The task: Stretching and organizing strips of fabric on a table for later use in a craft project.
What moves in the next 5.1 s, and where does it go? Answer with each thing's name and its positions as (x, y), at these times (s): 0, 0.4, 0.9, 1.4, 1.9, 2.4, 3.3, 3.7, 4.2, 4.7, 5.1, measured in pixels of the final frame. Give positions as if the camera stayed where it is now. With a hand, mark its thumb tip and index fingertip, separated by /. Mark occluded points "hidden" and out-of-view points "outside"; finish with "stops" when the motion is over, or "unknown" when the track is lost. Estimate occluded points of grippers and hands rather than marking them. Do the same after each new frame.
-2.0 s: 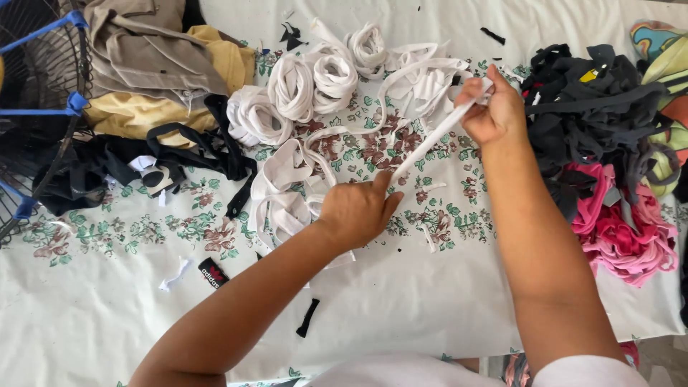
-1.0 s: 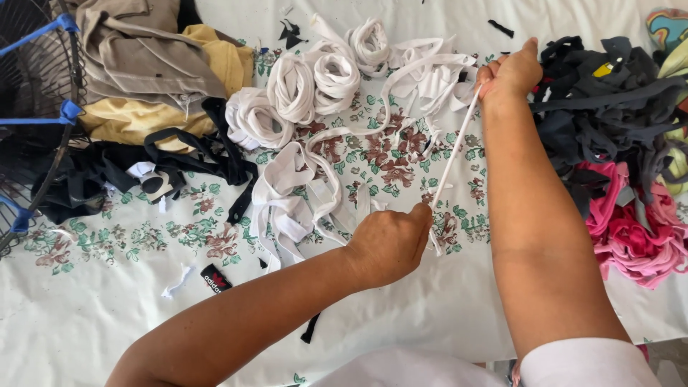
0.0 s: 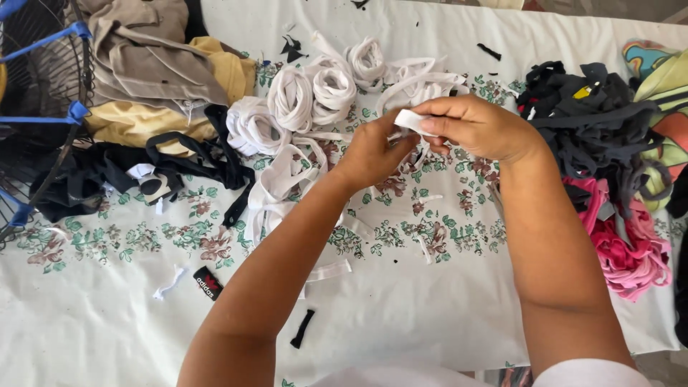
long white fabric strip: (411, 123) (408, 130) (445, 146) (445, 148) (448, 151) (362, 150) (444, 110) (450, 97) (384, 126) (399, 151) (413, 161)
left hand: (416, 142)/(412, 110) (406, 151)/(395, 147) (433, 183)/(424, 181) (441, 187)/(432, 193) (441, 194)/(430, 198) (324, 159)/(326, 135) (431, 191)/(407, 107) (408, 118)/(415, 84) (391, 119)/(390, 100) (431, 179)/(423, 162) (420, 173)/(400, 135)
right hand: (427, 123)/(410, 120) (443, 103)/(445, 106) (486, 52)/(481, 76) (483, 43)/(467, 69) (481, 45)/(469, 70) (475, 86)/(495, 79) (506, 63)/(495, 104) (511, 72)/(468, 74) (399, 125)/(373, 130) (423, 118)/(387, 122) (435, 144)/(400, 136)

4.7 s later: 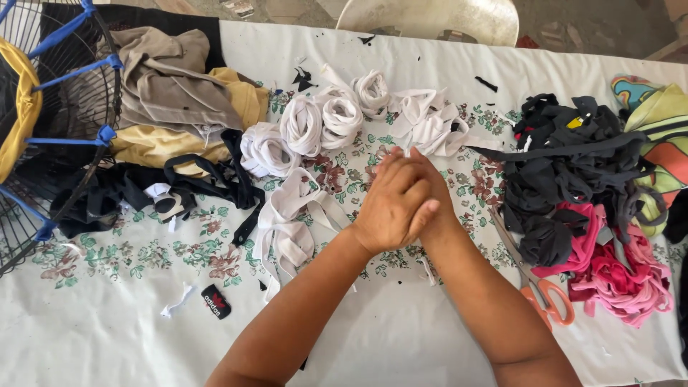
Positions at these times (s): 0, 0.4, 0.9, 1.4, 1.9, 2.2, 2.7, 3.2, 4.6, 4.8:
long white fabric strip: (406, 177) (420, 187) (401, 166) (326, 105) (308, 110) (300, 126) stops
short wide white fabric strip: (435, 135) (435, 135) (435, 135) (435, 135) (435, 135) (435, 135) (448, 143) (409, 167) (395, 175) (388, 180)
left hand: (437, 204)/(429, 188) (425, 198)/(406, 162) (392, 173)/(397, 148) (334, 104)/(322, 92) (335, 120)/(300, 89) (393, 183)/(400, 162) (423, 154)/(418, 150) (364, 166)/(369, 167) (371, 186)/(371, 169) (362, 178)/(365, 175)
right hand: (427, 147)/(394, 150) (439, 171)/(406, 163) (430, 177)/(419, 145) (422, 169)/(424, 146) (390, 181)/(392, 163) (451, 159)/(449, 153) (439, 163)/(448, 157) (421, 167)/(434, 149) (412, 175)/(408, 177) (418, 178)/(415, 182)

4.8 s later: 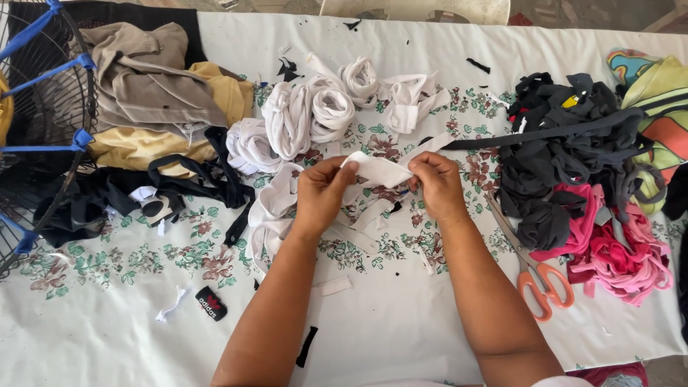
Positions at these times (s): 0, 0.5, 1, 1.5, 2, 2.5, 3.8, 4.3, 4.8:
short wide white fabric strip: (378, 170) (354, 184) (362, 185) (363, 184) (366, 183) (359, 201) (368, 180) (358, 167) (366, 137)
wide white fabric strip: (402, 114) (402, 114) (404, 122) (434, 116) (396, 154) (404, 162) (364, 211) (359, 215) (409, 149)
left hand: (355, 169)/(358, 165) (348, 162)/(352, 162) (356, 168)/(358, 168) (359, 172)/(357, 151) (353, 170)/(354, 156) (359, 179)/(357, 181) (364, 175)/(358, 148) (342, 165)/(346, 149) (309, 157)/(286, 117)
right hand: (413, 165)/(409, 170) (411, 126)/(417, 109) (412, 127)/(423, 119) (456, 117)/(458, 105) (383, 154)/(388, 143) (423, 136)/(422, 130) (382, 174)/(388, 154) (364, 197)/(365, 153) (462, 157)/(450, 134)

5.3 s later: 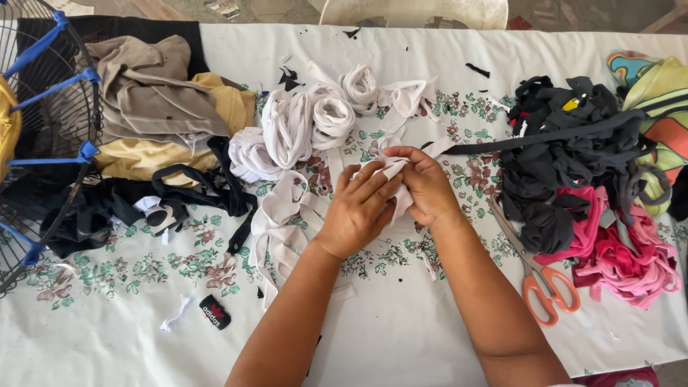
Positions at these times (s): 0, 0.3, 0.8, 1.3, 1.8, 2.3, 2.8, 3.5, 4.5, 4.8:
short wide white fabric strip: (396, 181) (382, 182) (363, 184) (366, 179) (354, 173) (369, 172) (402, 198) (344, 191) (357, 190) hidden
wide white fabric strip: (398, 193) (390, 195) (367, 197) (368, 193) (367, 189) (377, 177) (368, 185) (357, 196) hidden hidden
loose heap of white fabric strips: (282, 223) (282, 223) (282, 223) (282, 223) (282, 223) (282, 223) (282, 223) (282, 223) (280, 222) (261, 233)
left hand: (392, 201)/(396, 173) (387, 210)/(398, 187) (354, 177)/(358, 165) (357, 183)/(362, 157) (330, 166)/(319, 141) (371, 185)/(353, 147) (394, 215)/(400, 202) (318, 183)/(334, 178) (348, 179)/(356, 170) (380, 185)/(371, 170)
right hand: (395, 163)/(389, 151) (385, 172)/(379, 157) (381, 186)/(374, 154) (368, 191)/(368, 176) (378, 194)/(371, 181) (372, 156)/(363, 144) (398, 94)/(401, 85) (357, 189)/(361, 177) (338, 248)/(335, 199) (301, 251)/(287, 226)

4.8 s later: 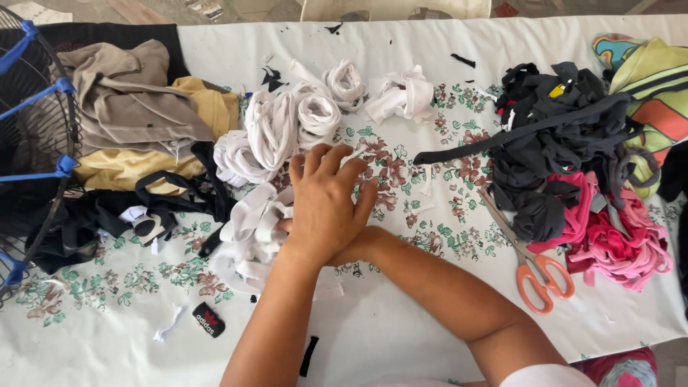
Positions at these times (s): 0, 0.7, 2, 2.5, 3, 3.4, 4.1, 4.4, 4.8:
long dark gray fabric strip: (520, 131) (509, 134) (494, 158) (501, 155) (499, 155) (493, 154) stops
left hand: (370, 180)/(360, 165) (383, 187)/(374, 159) (349, 168)/(348, 163) (356, 174)/(347, 155) (351, 172)/(346, 156) (362, 177)/(360, 165) (354, 171)/(360, 169) (359, 173)/(359, 173) (350, 168)/(358, 171)
right hand: (295, 250)/(281, 226) (405, 162)/(404, 153) (369, 169)/(368, 165) (367, 171)/(362, 159) (362, 171)/(361, 168) (373, 166)/(373, 159) (370, 173)/(366, 156) (371, 171)/(361, 164) (377, 167)/(374, 160)

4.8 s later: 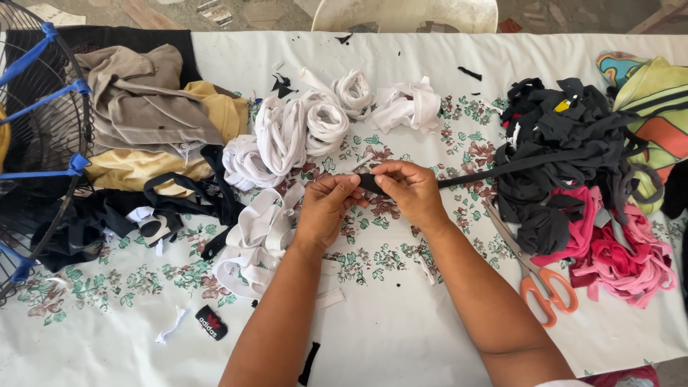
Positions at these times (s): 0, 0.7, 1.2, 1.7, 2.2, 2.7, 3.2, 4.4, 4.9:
left hand: (353, 178)/(361, 181) (356, 180)/(358, 182) (362, 184)/(356, 167) (355, 181)/(345, 168) (352, 179)/(360, 178) (356, 179)/(361, 180) (359, 182)/(362, 178) (363, 184)/(369, 180) (364, 184)/(370, 184)
right hand: (380, 178)/(376, 171) (375, 178)/(371, 172) (372, 178)/(370, 175) (369, 182)/(365, 178) (371, 181)/(370, 175) (376, 187)/(375, 185) (371, 178)/(370, 174) stops

